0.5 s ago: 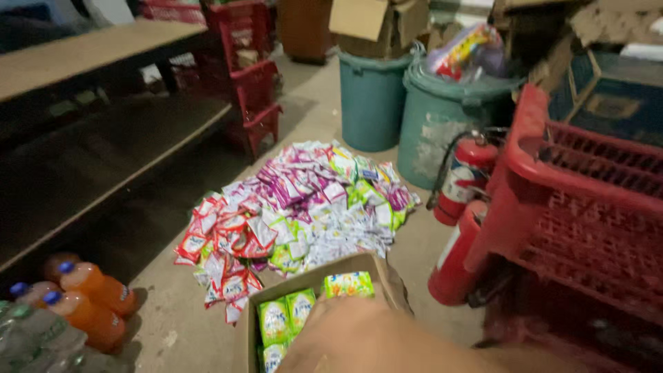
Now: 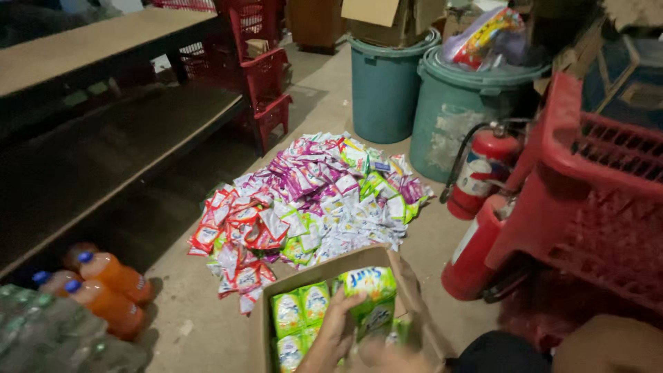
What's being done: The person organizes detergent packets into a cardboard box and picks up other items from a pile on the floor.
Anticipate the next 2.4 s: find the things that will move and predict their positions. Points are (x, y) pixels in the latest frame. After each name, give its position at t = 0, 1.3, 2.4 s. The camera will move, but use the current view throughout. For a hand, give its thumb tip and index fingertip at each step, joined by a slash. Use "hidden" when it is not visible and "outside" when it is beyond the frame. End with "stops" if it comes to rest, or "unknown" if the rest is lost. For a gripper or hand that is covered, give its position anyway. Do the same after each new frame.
strip of green Surf detergent packets: (368, 295) (348, 299) (350, 295)
left hand: (362, 292)/(364, 276) (335, 290)/(321, 291) (341, 293)/(338, 274)
right hand: (370, 345)/(362, 320) (357, 286)/(356, 281) (362, 286)/(356, 276)

